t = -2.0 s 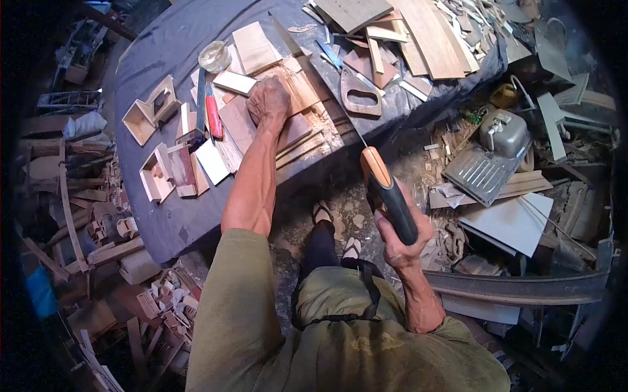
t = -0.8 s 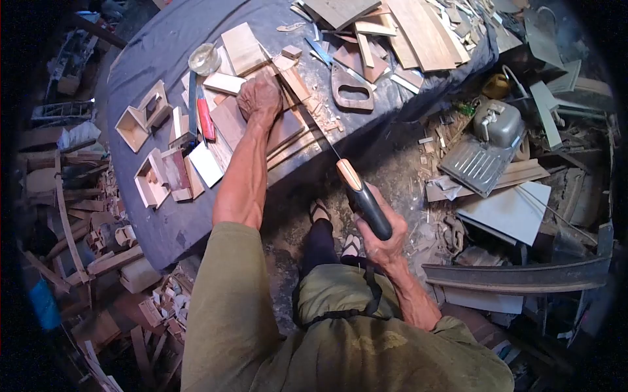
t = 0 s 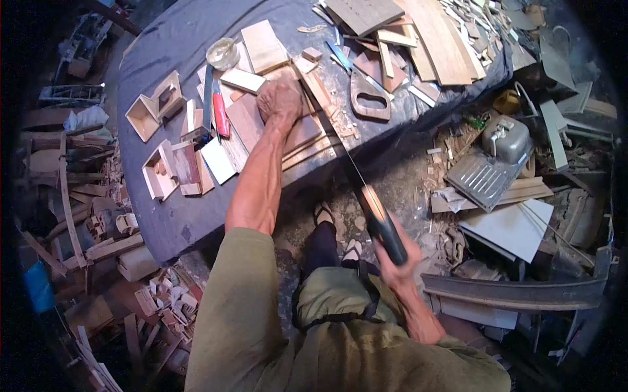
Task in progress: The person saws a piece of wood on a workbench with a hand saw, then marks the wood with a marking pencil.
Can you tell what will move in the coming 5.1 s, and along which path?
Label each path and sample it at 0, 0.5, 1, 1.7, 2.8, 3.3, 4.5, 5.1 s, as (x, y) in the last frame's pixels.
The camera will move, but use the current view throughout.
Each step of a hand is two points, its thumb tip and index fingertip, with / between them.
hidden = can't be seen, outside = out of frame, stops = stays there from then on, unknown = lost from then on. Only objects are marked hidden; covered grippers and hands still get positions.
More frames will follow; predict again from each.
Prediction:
hand saw with black and orange handle: (357, 174) (339, 142) (345, 148) (349, 156) (352, 169) (342, 140) (335, 135) (357, 181)
right hand: (378, 240)/(389, 210) (360, 205)/(368, 171) (365, 213)/(375, 179) (370, 225)/(378, 192) (371, 241)/(384, 206) (365, 214)/(374, 180) (357, 199)/(363, 165) (381, 249)/(391, 220)

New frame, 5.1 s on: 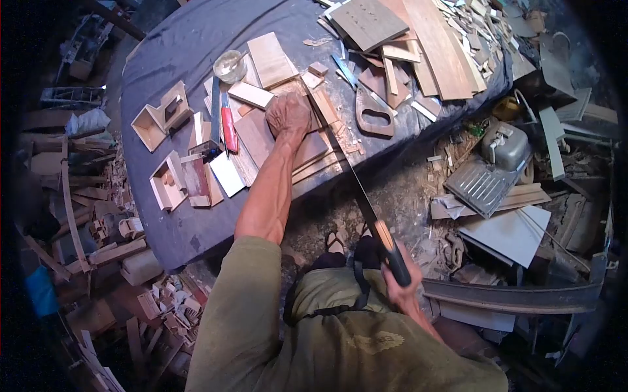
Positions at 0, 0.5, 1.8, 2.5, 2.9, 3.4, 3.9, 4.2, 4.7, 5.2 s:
hand saw with black and orange handle: (363, 199) (359, 185) (355, 173) (358, 185) (372, 210) (368, 204) (357, 177) (372, 212) (360, 181) (347, 168)
right hand: (384, 261)/(394, 235) (380, 245)/(388, 219) (376, 232)/(379, 205) (376, 245)/(384, 215) (398, 279)/(408, 251) (391, 267)/(401, 241) (378, 239)/(385, 209) (394, 279)/(404, 253) (381, 243)/(388, 216) (371, 234)/(378, 203)

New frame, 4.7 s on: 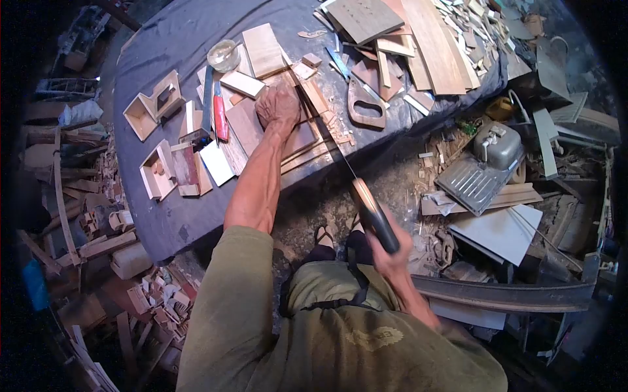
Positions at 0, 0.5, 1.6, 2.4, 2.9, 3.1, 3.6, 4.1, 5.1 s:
hand saw with black and orange handle: (350, 170) (337, 156) (350, 171) (356, 182) (355, 182) (355, 181) (371, 200) (365, 190) (368, 200)
left hand: (290, 84)/(283, 91) (287, 83)/(283, 89) (289, 87)/(285, 91) (290, 85)/(287, 87) (291, 94)/(286, 87) (293, 95)/(286, 89) stops
right hand: (370, 233)/(378, 205) (360, 223)/(368, 192) (370, 237)/(379, 205) (380, 252)/(391, 222) (379, 252)/(388, 220) (378, 251)/(389, 220) (399, 271)/(409, 241) (395, 261)/(405, 229) (395, 259)/(402, 230)

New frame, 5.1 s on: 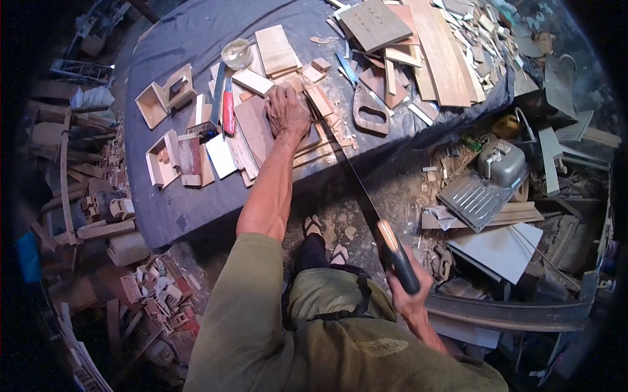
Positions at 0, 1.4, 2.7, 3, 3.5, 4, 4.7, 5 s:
hand saw with black and orange handle: (365, 200) (359, 183) (354, 186) (353, 179) (361, 210) (352, 185) (348, 169) (358, 198)
left hand: (299, 99)/(293, 92) (301, 106)/(296, 101) (300, 109)/(298, 103) (301, 107)/(298, 101) (301, 108)/(299, 103) stops
right hand: (388, 261)/(397, 232) (376, 248)/(386, 219) (374, 247)/(380, 218) (371, 242)/(379, 213) (382, 273)/(391, 248) (369, 245)/(377, 215) (364, 231)/(374, 199) (374, 258)/(385, 231)

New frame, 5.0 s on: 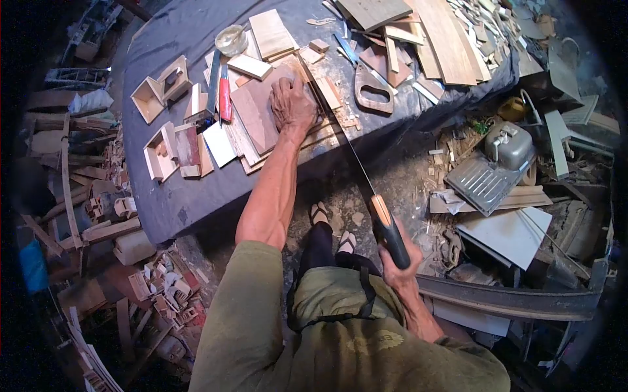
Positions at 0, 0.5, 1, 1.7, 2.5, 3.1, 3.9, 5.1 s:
hand saw with black and orange handle: (364, 179) (371, 197) (358, 165) (370, 193) (367, 190) (358, 157) (359, 160) (368, 182)
right hand: (383, 244)/(394, 215) (392, 269)/(404, 240) (377, 234)/(387, 202) (394, 261)/(406, 233) (392, 261)/(401, 230) (380, 229)/(388, 196) (381, 228)/(390, 194) (386, 242)/(393, 212)

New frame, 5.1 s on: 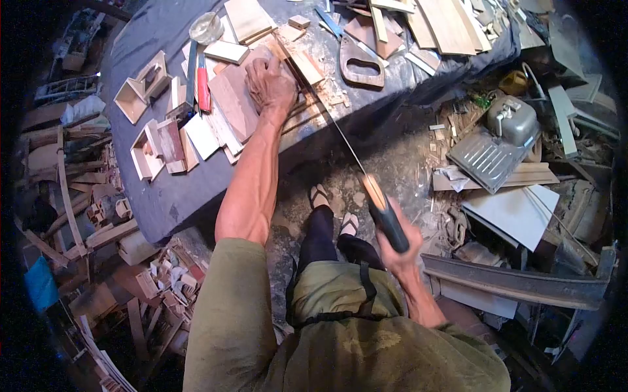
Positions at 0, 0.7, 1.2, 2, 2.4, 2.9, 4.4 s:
hand saw with black and orange handle: (358, 164) (372, 190) (357, 170) (347, 147) (350, 147) (340, 138) (344, 136)
right hand: (382, 231)/(388, 197) (397, 263)/(407, 233) (384, 238)/(394, 207) (368, 213)/(380, 180) (370, 216)/(380, 180) (363, 209)/(372, 169) (363, 206)/(377, 168)

